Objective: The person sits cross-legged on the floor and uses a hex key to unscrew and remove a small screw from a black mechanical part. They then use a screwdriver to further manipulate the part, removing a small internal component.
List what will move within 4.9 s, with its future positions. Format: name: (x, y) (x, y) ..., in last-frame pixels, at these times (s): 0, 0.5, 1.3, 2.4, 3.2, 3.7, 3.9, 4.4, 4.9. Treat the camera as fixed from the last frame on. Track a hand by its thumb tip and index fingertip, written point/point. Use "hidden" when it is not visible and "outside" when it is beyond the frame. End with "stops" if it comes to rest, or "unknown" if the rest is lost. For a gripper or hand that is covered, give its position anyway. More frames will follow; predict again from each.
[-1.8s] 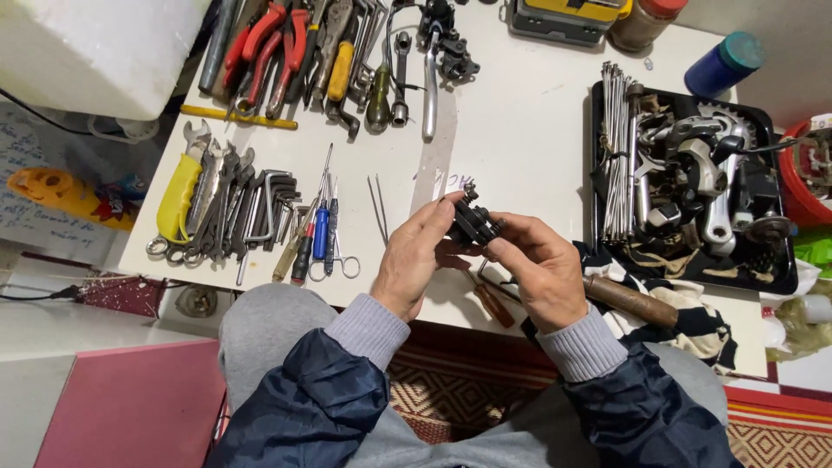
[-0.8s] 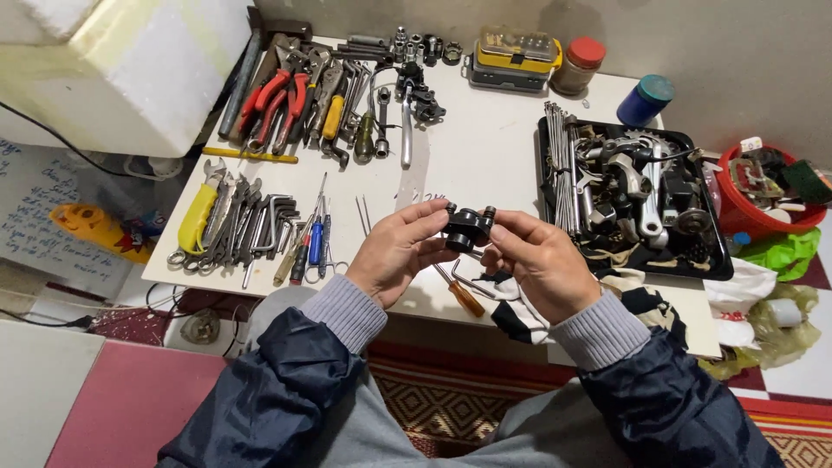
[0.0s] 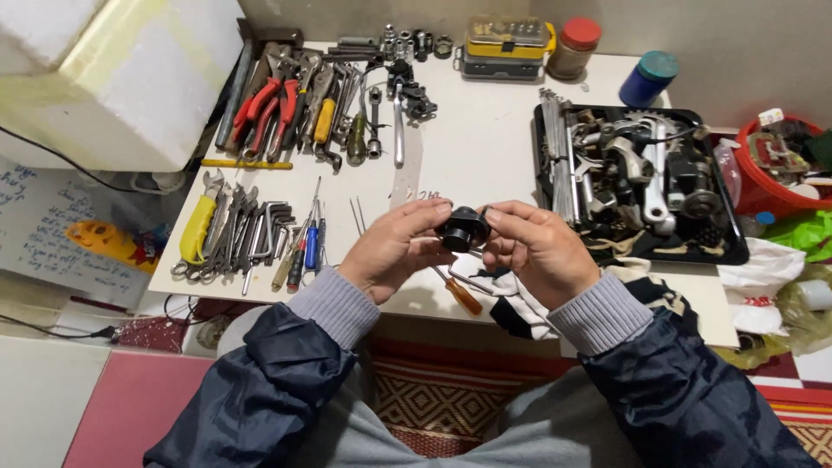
black brake caliper: (463, 229) (453, 220) (401, 200) (417, 189) (399, 193) (402, 195) (410, 193) (410, 208) (418, 210)
small screw: hidden hidden hidden hidden (440, 190) (434, 192) (435, 192) (421, 197) (428, 196)
left hand: (445, 208)/(450, 202) (439, 195)/(446, 204) (394, 170)/(399, 184) (401, 164)/(417, 174) (380, 148)/(399, 175) (393, 160)/(402, 163) (404, 166)/(406, 160) (402, 154)/(421, 191) (418, 174)/(431, 192)
right hand: (492, 213)/(479, 212) (485, 204)/(469, 205) (451, 219)/(439, 209) (451, 205)/(449, 201) (449, 193)/(446, 177) (445, 198)/(443, 179) (445, 198)/(441, 181) (438, 205)/(427, 192) (443, 206)/(438, 193)

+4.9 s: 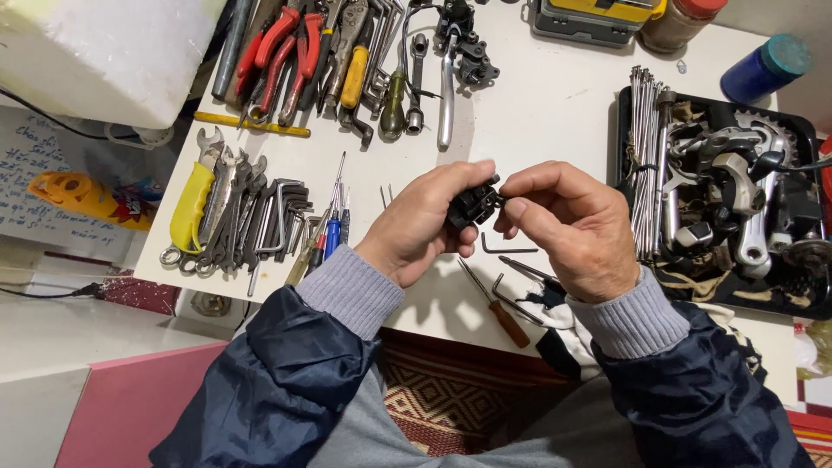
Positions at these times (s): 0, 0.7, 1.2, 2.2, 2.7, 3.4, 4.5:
small screw: (499, 199) (512, 196) (514, 194) (516, 193) stops
left hand: (484, 163)/(489, 182) (488, 157)/(496, 181) (490, 161)/(489, 195) (490, 159)/(487, 200) (491, 158)/(490, 198) (510, 189)/(492, 211) (513, 189)/(493, 211)
right hand: (510, 209)/(506, 190) (521, 196)/(514, 186) (523, 191)/(513, 183) (525, 187)/(516, 176) (535, 186)/(525, 176) (536, 189)/(529, 181) (522, 190)/(522, 182)

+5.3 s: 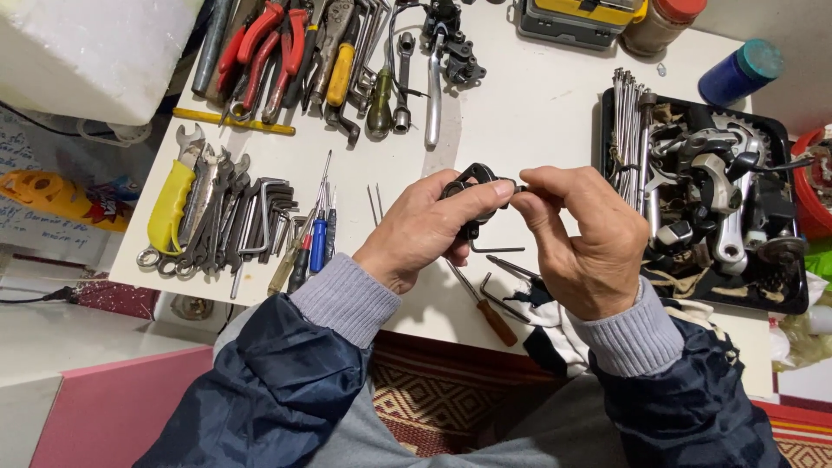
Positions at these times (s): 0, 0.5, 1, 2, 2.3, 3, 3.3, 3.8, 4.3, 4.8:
black brake caliper: (473, 194) (473, 193) (472, 194) (471, 194) (472, 195) (478, 176) (455, 157) (449, 153) (464, 157) (480, 171)
small screw: (517, 189) (518, 190) (518, 192) (517, 190) (520, 193) (528, 182) (492, 145) (481, 138) (499, 146) (515, 162)
thin black hex key: (494, 250) (494, 250) (494, 250) (494, 250) (494, 250) (494, 250) (494, 250) (483, 241) (489, 208) (623, 158)
left hand: (507, 189)/(481, 209) (510, 192)/(484, 210) (510, 193)/(484, 211) (509, 191)/(483, 210) (513, 192)/(486, 211) (516, 174)/(494, 194) (483, 140)/(460, 161) (470, 131)/(451, 156) (484, 139)/(467, 162) (494, 154)/(492, 174)
right hand: (517, 185)/(519, 173) (518, 191)/(519, 182) (519, 191)/(516, 181) (515, 193)/(521, 183) (513, 195)/(519, 185) (545, 174)/(535, 165) (515, 236)/(508, 232) (496, 241)/(495, 235) (499, 217)/(491, 208) (626, 166)/(618, 129)

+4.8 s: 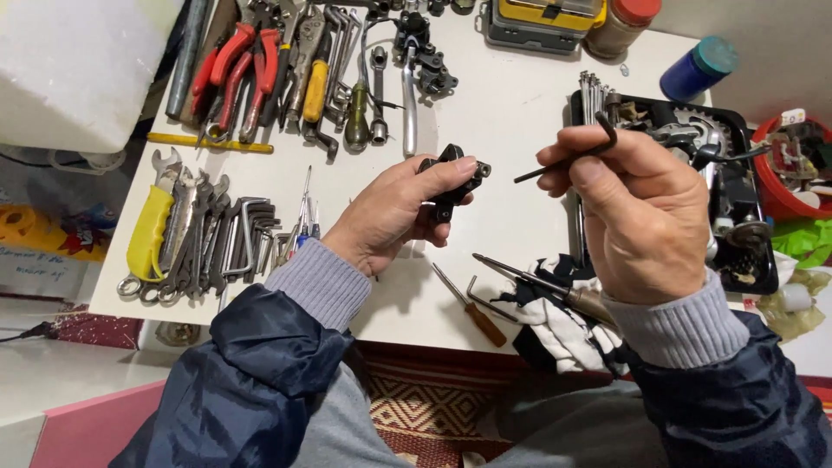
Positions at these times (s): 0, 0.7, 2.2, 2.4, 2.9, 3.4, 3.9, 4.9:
small screw: (484, 170) (470, 158) (474, 163) (476, 165) (478, 167) (490, 183) stops
thin black hex key: (572, 159) (488, 224) (463, 263) stops
larger gray hex key: (489, 306) (489, 306) (482, 289) (489, 274) (507, 227) (555, 178) (549, 177) (561, 173)
left hand: (463, 164)/(464, 183) (450, 155)/(455, 176) (454, 161)/(448, 182) (457, 162)/(448, 186) (468, 160)/(447, 187) (476, 174)/(465, 200) stops
right hand: (582, 167)/(571, 134) (493, 246)/(483, 236) (501, 304)/(503, 300) (512, 286)/(505, 277) (510, 251)/(503, 248) (551, 190)/(567, 158) (545, 188)/(557, 162) (532, 183)/(536, 161)

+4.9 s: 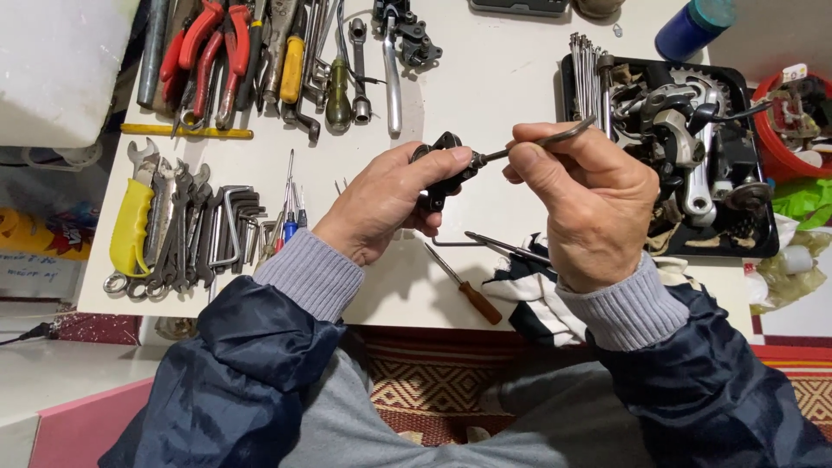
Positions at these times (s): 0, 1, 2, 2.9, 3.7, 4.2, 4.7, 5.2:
left hand: (460, 152)/(452, 178) (459, 148)/(460, 173) (456, 145)/(455, 167) (460, 146)/(458, 171) (463, 152)/(459, 176) (461, 149)/(457, 175) (454, 138)/(459, 172) (448, 132)/(460, 167)
right hand: (518, 157)/(521, 132) (512, 153)/(529, 148) (514, 157)/(508, 121) (523, 164)/(518, 128) (508, 160)/(540, 148) (513, 158)/(522, 140) (516, 157)/(514, 133) (501, 156)/(525, 151)

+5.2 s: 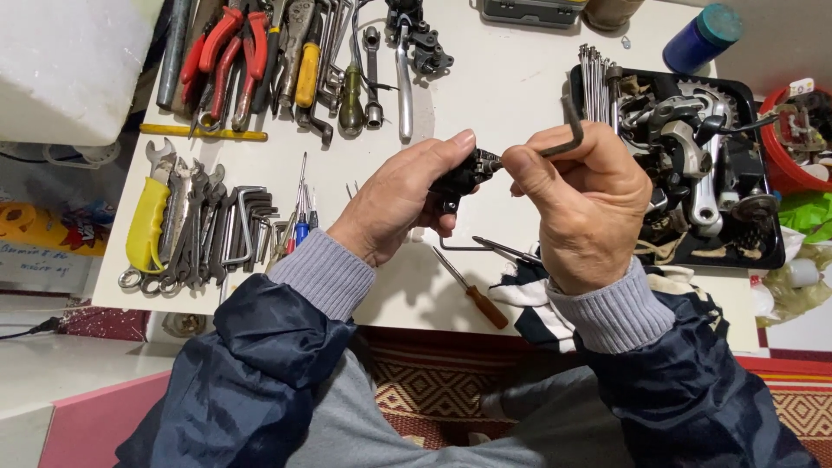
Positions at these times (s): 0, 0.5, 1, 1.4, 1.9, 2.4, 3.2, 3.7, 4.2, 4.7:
black brake caliper: (463, 172) (460, 170) (459, 168) (460, 171) (461, 174) (460, 169) (443, 169) (425, 160) stops
small screw: (494, 162) (492, 159) (490, 156) (491, 161) (493, 164) (491, 160) (471, 152) (450, 138) stops
larger gray hex key: (556, 149) (554, 150) (550, 142) (549, 148) (556, 159) (551, 148) (591, 119) (452, 244) (439, 245) (437, 251)
left hand: (461, 136)/(471, 171) (460, 133)/(475, 167) (459, 135)/(473, 168) (462, 139)/(474, 170) (465, 143)/(469, 177) (459, 139)/(473, 171) (445, 134)/(458, 158) (419, 125)/(429, 160) stops
right hand: (512, 161)/(536, 157) (537, 160)/(531, 131) (523, 164)/(523, 132) (522, 168)/(528, 149) (528, 172)/(529, 137) (526, 164)/(534, 145) (585, 122)/(580, 110) (466, 253)/(460, 247) (456, 248)/(464, 247) (451, 285)/(469, 274)

